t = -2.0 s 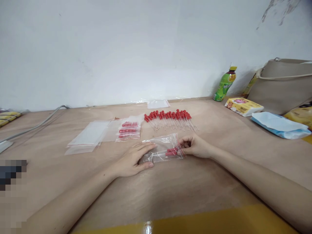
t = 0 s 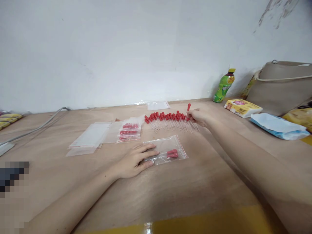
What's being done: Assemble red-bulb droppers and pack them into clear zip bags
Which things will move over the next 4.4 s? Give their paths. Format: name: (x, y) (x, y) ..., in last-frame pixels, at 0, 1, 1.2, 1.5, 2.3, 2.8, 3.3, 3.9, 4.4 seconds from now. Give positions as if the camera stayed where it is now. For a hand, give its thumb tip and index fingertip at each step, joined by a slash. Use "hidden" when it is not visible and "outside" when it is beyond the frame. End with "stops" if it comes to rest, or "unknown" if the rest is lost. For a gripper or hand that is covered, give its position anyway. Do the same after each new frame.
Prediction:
red-bulb dropper: (187, 115) (175, 144) (170, 148) (169, 147) (164, 150) stops
red-bulb dropper: hidden hidden hidden hidden hidden (186, 117) (190, 129) (176, 140) (167, 146)
left hand: (152, 163)/(160, 153) (152, 162)/(158, 145) (152, 162)/(158, 145) (152, 163)/(158, 146) (152, 162)/(159, 149) (152, 163)/(159, 149) (152, 162)/(160, 150) (153, 163)/(158, 145) (153, 162)/(159, 146)
right hand: (183, 112)/(189, 115) (180, 143)/(177, 141) (179, 146)/(177, 143) (180, 146)/(179, 145) (187, 127)/(187, 127) (182, 120)/(187, 120) (187, 128)/(194, 116) (180, 139)/(183, 136) (174, 142)/(170, 144)

